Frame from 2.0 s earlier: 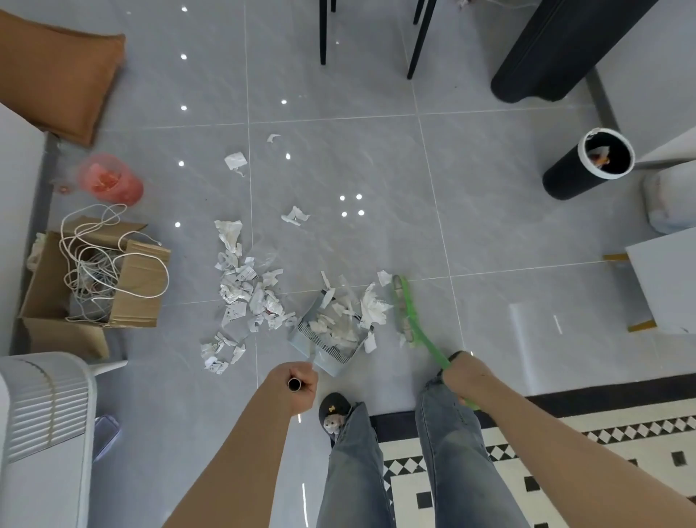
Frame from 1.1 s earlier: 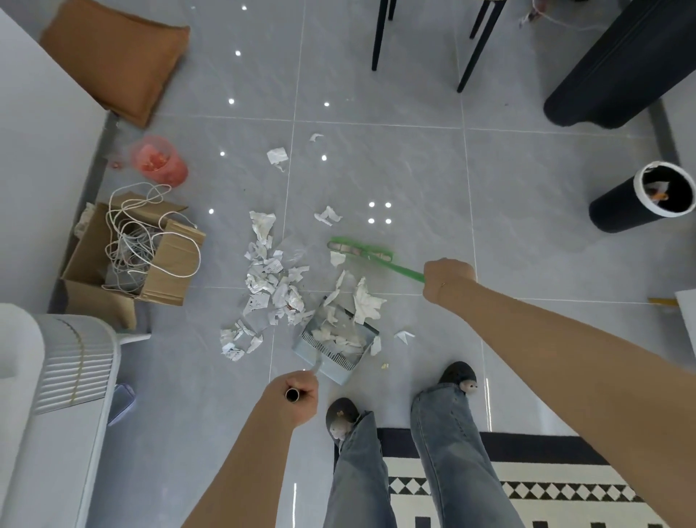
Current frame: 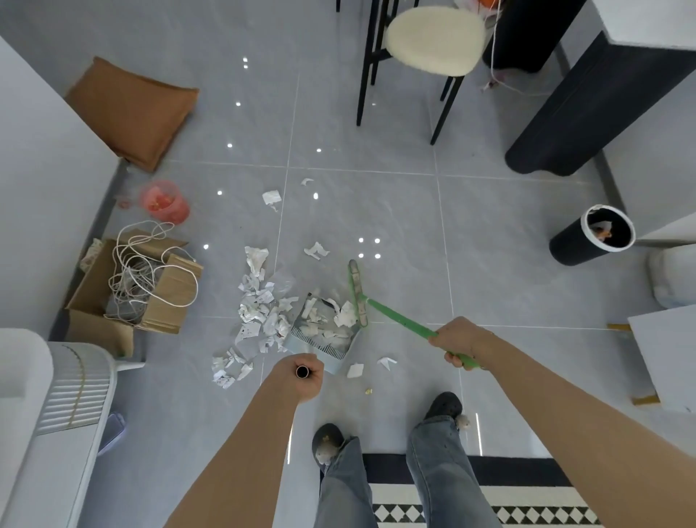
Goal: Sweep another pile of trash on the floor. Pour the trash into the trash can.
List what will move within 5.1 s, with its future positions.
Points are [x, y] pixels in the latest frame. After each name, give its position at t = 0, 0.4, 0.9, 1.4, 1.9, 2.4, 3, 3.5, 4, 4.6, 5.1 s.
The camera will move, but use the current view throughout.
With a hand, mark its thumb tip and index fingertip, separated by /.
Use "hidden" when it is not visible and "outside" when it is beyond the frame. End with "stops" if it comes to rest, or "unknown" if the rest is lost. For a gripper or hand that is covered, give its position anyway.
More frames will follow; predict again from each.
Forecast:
green broom: [381, 308] [407, 273] [511, 247] [650, 262] outside outside outside outside outside outside outside
gray long-handled dustpan: [323, 331] [355, 310] [422, 270] [569, 229] outside outside outside outside outside outside outside
small heap of crumpled paper: [328, 320] [351, 297] [396, 264] [480, 237] [586, 210] [673, 187] [662, 196] [635, 195] [625, 223] [611, 232] [611, 232]
left hand: [312, 363]/[309, 351] [337, 354]/[325, 344] [393, 326]/[396, 310] [549, 274]/[519, 266] [675, 209]/[670, 211] outside outside outside outside outside outside
right hand: [433, 345]/[435, 349] [484, 325]/[486, 333] [597, 315]/[585, 316] outside outside outside outside outside outside outside outside

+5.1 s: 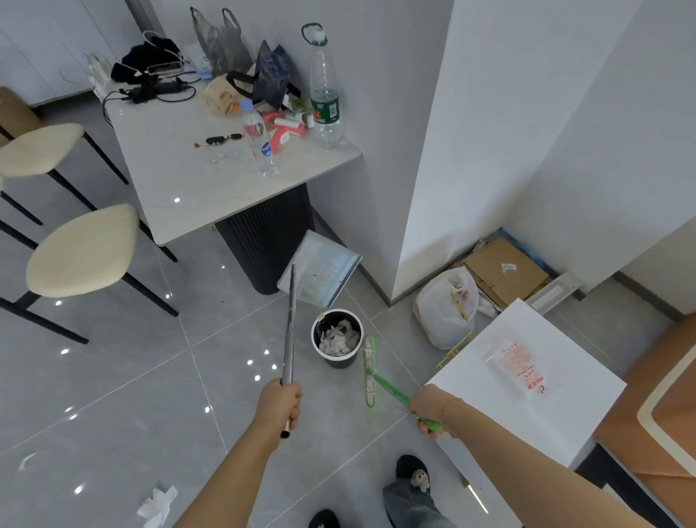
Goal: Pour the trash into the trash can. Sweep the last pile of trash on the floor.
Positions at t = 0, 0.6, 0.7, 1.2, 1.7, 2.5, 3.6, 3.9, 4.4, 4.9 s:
green broom: [384, 384] [344, 454] [331, 478] outside outside outside outside outside outside outside
gray long-handled dustpan: [319, 270] [224, 355] [198, 397] outside outside outside hidden hidden hidden hidden
left hand: [296, 397]/[295, 395] [235, 465]/[218, 473] [218, 501]/[195, 516] outside outside unknown
right hand: [417, 409]/[420, 411] [399, 460]/[401, 456] [394, 475]/[394, 474] outside outside outside outside outside outside outside

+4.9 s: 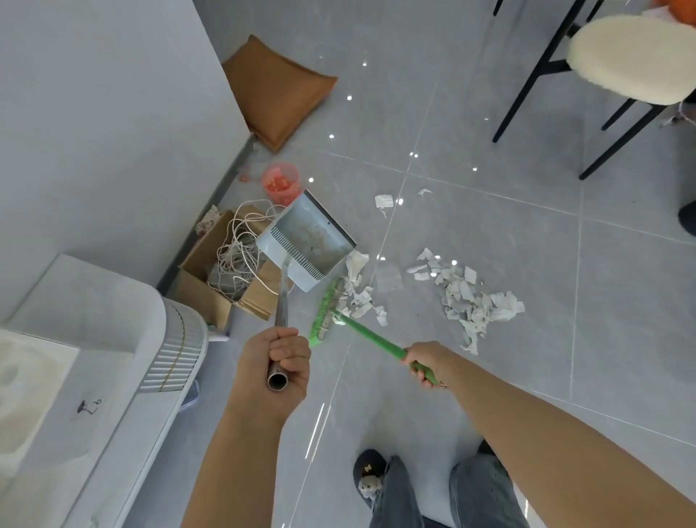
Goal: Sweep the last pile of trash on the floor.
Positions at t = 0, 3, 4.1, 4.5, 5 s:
green broom: [353, 324] [450, 184] [426, 271] [420, 261] [409, 290]
gray long-handled dustpan: [306, 241] [394, 197] [375, 278] [365, 290] [352, 295]
large pile of white paper scraps: [470, 300] [470, 300] [462, 311] [456, 312] [459, 317]
left hand: [306, 329]/[276, 343] [385, 243]/[379, 237] [331, 281]/[312, 277] [315, 299]/[302, 289] [308, 300]/[297, 292]
right hand: [408, 368]/[401, 362] [493, 221]/[486, 219] [477, 328]/[463, 314] [508, 311]/[482, 288] [472, 330]/[458, 325]

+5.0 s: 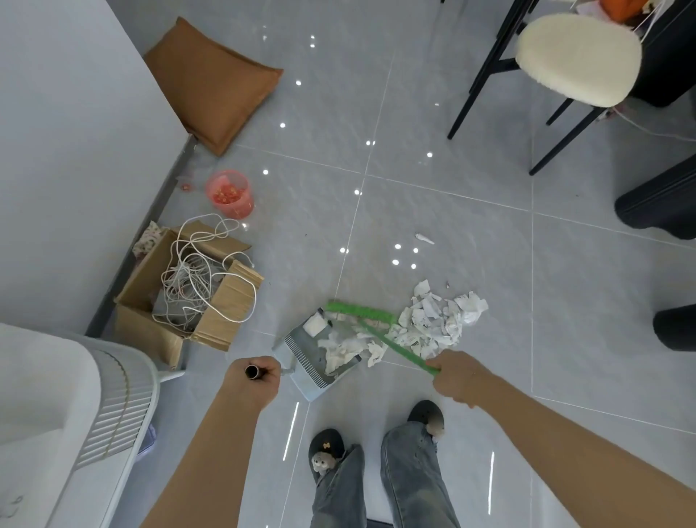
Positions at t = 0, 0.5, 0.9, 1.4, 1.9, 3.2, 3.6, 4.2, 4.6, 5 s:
green broom: [378, 333] [404, 337] [350, 367] [396, 375] [355, 388] outside outside outside outside outside
gray long-handled dustpan: [316, 355] [310, 369] [302, 376] [291, 391] [301, 406] outside outside outside outside outside
large pile of white paper scraps: [426, 324] [431, 328] [449, 311] stops
left hand: [265, 369]/[252, 360] [249, 385]/[239, 376] [258, 385]/[248, 378] [241, 418]/[227, 407] [259, 419]/[241, 415] [664, 396]/[694, 407] outside outside outside outside
right hand: [446, 379]/[431, 367] [445, 389]/[438, 386] [410, 426]/[396, 410] [438, 437]/[431, 425] [433, 465]/[406, 420] outside outside outside outside outside

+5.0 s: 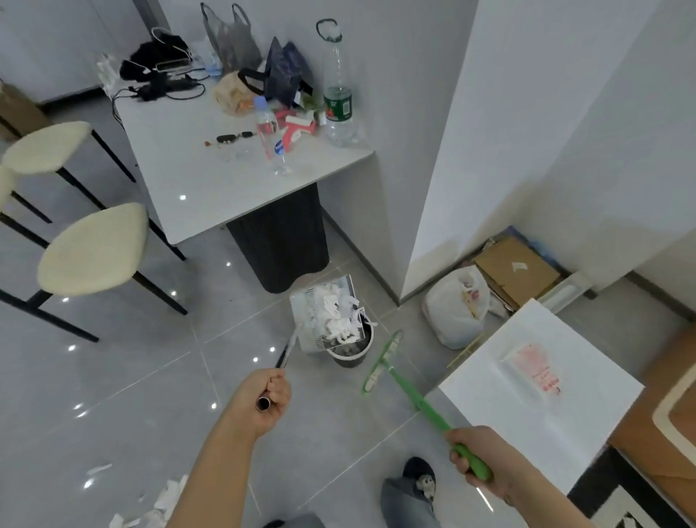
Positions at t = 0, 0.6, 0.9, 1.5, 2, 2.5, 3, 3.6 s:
green broom: [409, 390] [421, 361] [412, 357] [405, 366] [411, 367] [407, 360] [407, 366] [408, 354]
gray long-handled dustpan: [324, 315] [343, 287] [334, 282] [343, 291] [350, 296] [344, 279] [346, 283] [337, 253]
left hand: [286, 378]/[275, 377] [324, 362]/[327, 356] [319, 363]/[322, 356] [311, 382]/[319, 372] [325, 392]/[328, 390] [319, 382]/[323, 379] [325, 387]/[326, 385] [326, 363]/[325, 360]
right hand: [448, 442]/[451, 447] [452, 403]/[456, 410] [444, 396]/[444, 401] [433, 404]/[434, 407] [434, 405]/[435, 408] [433, 400]/[433, 404] [432, 402]/[432, 405] [433, 391]/[435, 394]

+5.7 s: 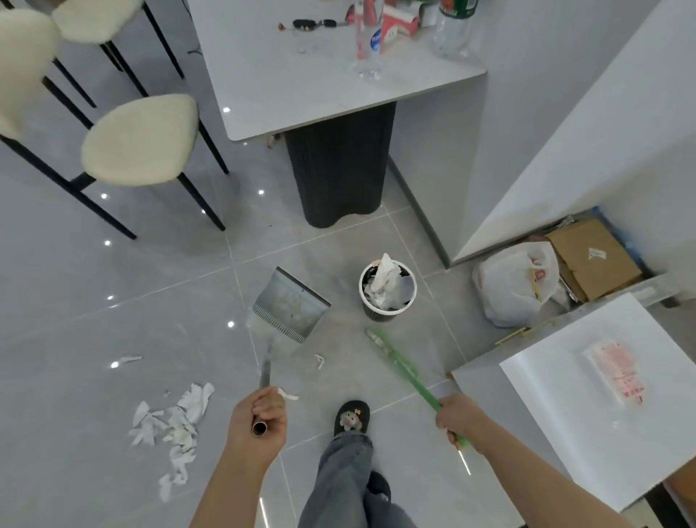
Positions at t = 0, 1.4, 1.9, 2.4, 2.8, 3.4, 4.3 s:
green broom: [407, 370] outside outside outside outside outside outside
gray long-handled dustpan: [286, 311] outside outside outside outside outside outside
left hand: [277, 395]/[259, 390] outside outside outside outside outside outside
right hand: [446, 423]/[443, 422] outside outside outside outside outside outside

